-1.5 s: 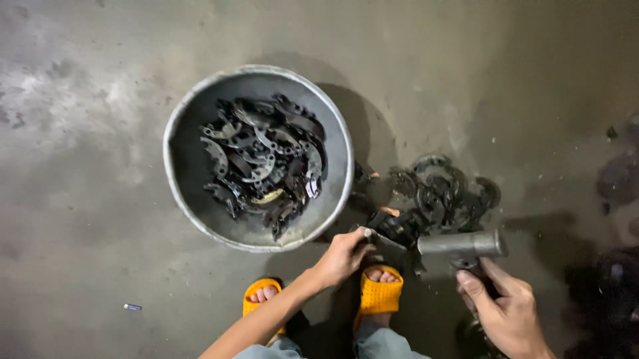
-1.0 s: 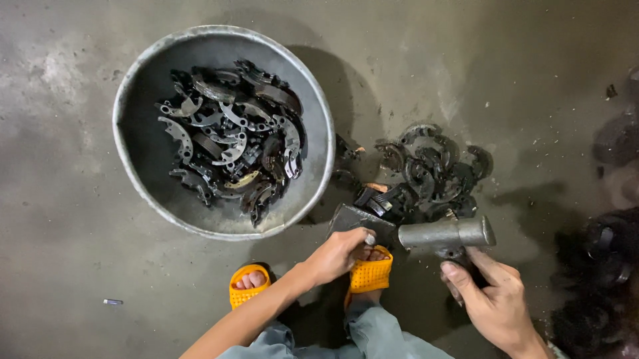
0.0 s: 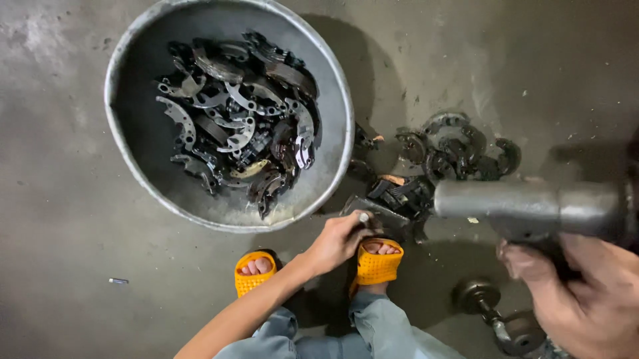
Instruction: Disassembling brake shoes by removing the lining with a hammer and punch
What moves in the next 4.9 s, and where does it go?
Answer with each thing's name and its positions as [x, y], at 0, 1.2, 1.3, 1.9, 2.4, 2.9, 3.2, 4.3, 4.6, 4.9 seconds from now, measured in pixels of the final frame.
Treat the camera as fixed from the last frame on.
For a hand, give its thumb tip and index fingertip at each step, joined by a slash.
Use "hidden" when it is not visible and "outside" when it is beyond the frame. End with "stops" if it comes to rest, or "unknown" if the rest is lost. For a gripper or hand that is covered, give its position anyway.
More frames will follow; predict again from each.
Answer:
steel hammer: [534, 227] [493, 267] [424, 248] [448, 226] [467, 265] [482, 271] [454, 253] [484, 294] [495, 254] [460, 239]
metal punch: [363, 218] [384, 233] [379, 222] [359, 209] [376, 233] [388, 224] [392, 225] [395, 229] [401, 225] [392, 231]
left hand: [365, 234]/[372, 220] [366, 241]/[380, 229] [369, 243]/[378, 230] [358, 228]/[367, 205] [364, 244]/[379, 230] [377, 240]/[386, 232] [374, 237]/[389, 229] [372, 238]/[393, 225] [382, 241]/[395, 226] [376, 243]/[392, 225]
right hand: [509, 253]/[517, 215] [477, 285]/[493, 243] [431, 269]/[421, 244] [449, 256]/[449, 239] [465, 292]/[468, 268] [471, 293]/[486, 255] [459, 278]/[463, 246] [474, 308]/[494, 283] [493, 283]/[498, 246] [465, 263]/[459, 240]

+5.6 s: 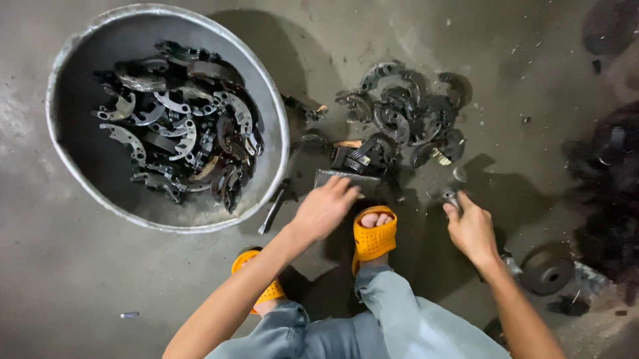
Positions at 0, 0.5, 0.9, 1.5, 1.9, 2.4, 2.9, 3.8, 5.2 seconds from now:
steel hammer: [450, 195] [446, 189] [443, 186] [448, 190] [435, 189] [436, 190] [423, 244] [431, 231] [447, 200]
metal punch: [274, 208] [274, 208] [274, 208] [301, 198] [347, 192] [359, 198] [363, 204] [354, 199] [357, 195]
curved brake shoe with worn lining: [365, 201] [354, 198] stops
left hand: [349, 197]/[353, 192] [345, 211]/[347, 190] [343, 213]/[341, 192] [307, 215]/[305, 204] [344, 206]/[350, 192] [343, 213]/[358, 195] [349, 212]/[364, 198] [343, 213]/[354, 196] [353, 214]/[358, 202]
right hand: [449, 208]/[456, 196] [447, 201]/[454, 188] [444, 199]/[450, 183] [451, 203]/[456, 188] [438, 205]/[441, 185] [439, 215]/[441, 190] [431, 258]/[418, 235] [426, 241]/[433, 212] [448, 228]/[449, 205]

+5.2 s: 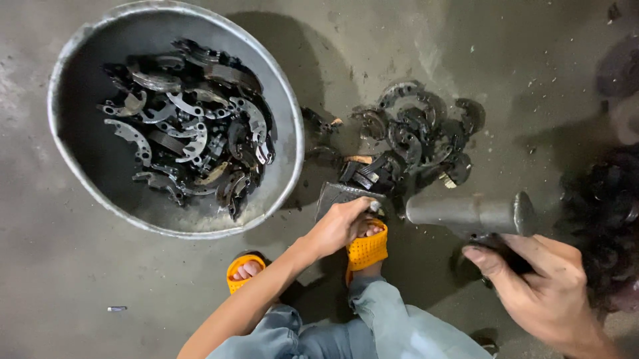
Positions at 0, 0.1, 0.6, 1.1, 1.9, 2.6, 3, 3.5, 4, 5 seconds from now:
steel hammer: [477, 229] [490, 240] [545, 235] [485, 227] [517, 232] [467, 192] [396, 219] [379, 226] [376, 212] [466, 205]
metal punch: [373, 206] [380, 208] [352, 186] [368, 203] [369, 200] [352, 201] [350, 201] [347, 200] [346, 195] [269, 236]
left hand: [366, 224]/[374, 214] [362, 226]/[379, 210] [348, 210]/[358, 189] [356, 222]/[367, 205] [365, 220]/[367, 210] [353, 216]/[358, 205] [356, 227]/[368, 212] [351, 214]/[359, 196] [350, 215]/[363, 200] [334, 210]/[335, 206]
right hand: [475, 258]/[478, 235] [486, 270]/[503, 248] [573, 288]/[545, 233] [473, 255]/[477, 227] [498, 255]/[504, 196] [462, 222]/[463, 197] [418, 238]/[404, 210] [399, 240]/[376, 203] [408, 236]/[396, 218] [465, 219]/[476, 205]

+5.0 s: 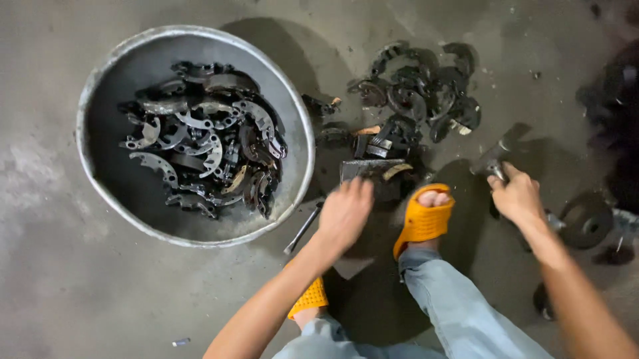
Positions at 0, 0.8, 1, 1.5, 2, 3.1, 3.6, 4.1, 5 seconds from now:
steel hammer: [495, 170] [488, 176] [485, 178] [487, 183] [487, 176] [465, 165] [501, 183] [476, 154] [465, 158]
metal punch: [305, 228] [305, 228] [305, 228] [305, 228] hidden [299, 200] [337, 196] [360, 159] [385, 170]
curved brake shoe with worn lining: [396, 171] [291, 169] hidden hidden hidden hidden hidden hidden hidden
dark curved brake shoe: [318, 105] [318, 105] [336, 113] [402, 167] [390, 178] [381, 186] [381, 186] [381, 186] hidden
left hand: [360, 198]/[359, 193] [301, 183]/[284, 158] [338, 144]/[345, 116] [398, 168]/[398, 140] [386, 186]/[381, 167] [302, 217]/[304, 212] [336, 211]/[342, 198] [371, 180]/[372, 166] [374, 190]/[388, 171]
right hand: [497, 183]/[506, 168] [501, 197]/[497, 192] [499, 197]/[494, 195] [497, 201]/[494, 202] [501, 195]/[494, 197] [475, 175]/[476, 176] [500, 197]/[509, 185] [480, 175]/[479, 150] [469, 181]/[466, 166]

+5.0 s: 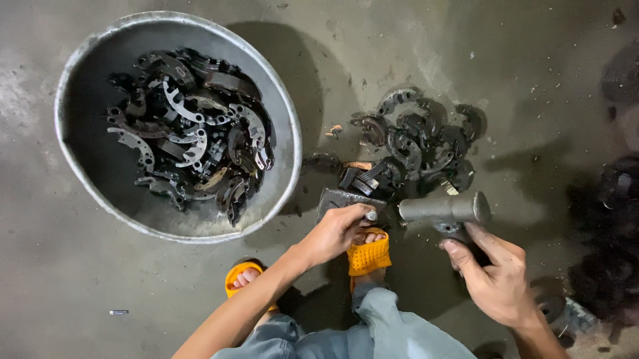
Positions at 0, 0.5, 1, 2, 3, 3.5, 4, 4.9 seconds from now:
steel hammer: [449, 224] [448, 220] [412, 243] [424, 237] [503, 247] [502, 245] [459, 239] [459, 246]
metal punch: [369, 215] [372, 214] [365, 230] [375, 218] [390, 211] [403, 211] [404, 223] [358, 208]
left hand: [355, 230]/[373, 216] [352, 234]/[373, 217] [365, 234]/[371, 225] [368, 230]/[377, 221] [362, 233]/[387, 218] [375, 232]/[387, 221] [380, 238]/[389, 223] [352, 227]/[358, 219]
right hand: [449, 249]/[449, 233] [450, 246]/[455, 217] [429, 262]/[417, 242] [443, 262]/[442, 241] [492, 270]/[503, 245] [488, 261]/[521, 234] [465, 261]/[458, 239] [459, 268]/[461, 251]

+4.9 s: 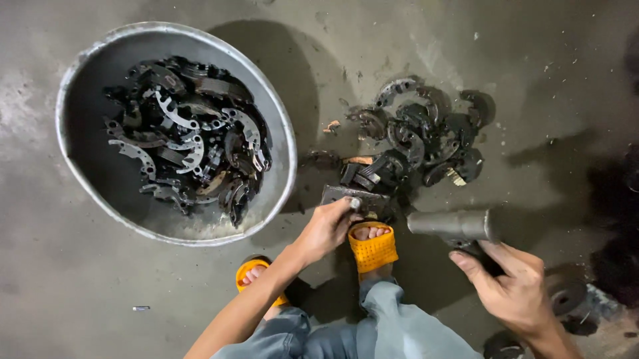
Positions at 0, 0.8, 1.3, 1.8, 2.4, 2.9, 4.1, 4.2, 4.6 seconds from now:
steel hammer: [459, 238] [478, 278] [403, 231] [473, 227] [413, 265] [441, 243] [356, 210] [363, 207] [393, 209]
metal punch: [354, 204] [381, 223] [366, 217] [339, 217] [367, 231] [339, 218] [344, 218] [333, 211] [354, 207]
left hand: [351, 220]/[357, 212] [360, 233]/[374, 217] [352, 229]/[367, 213] [343, 227]/[346, 219] [346, 241]/[358, 225] [342, 228]/[343, 219] [345, 228]/[351, 217] [340, 220]/[343, 208] [349, 224]/[355, 215]
right hand: [459, 261]/[462, 244] [462, 286]/[475, 253] [424, 256]/[419, 239] [463, 256]/[478, 225] [426, 273]/[430, 240] [441, 269]/[442, 238] [381, 231]/[360, 199] [386, 240]/[367, 205] [405, 241]/[387, 206]

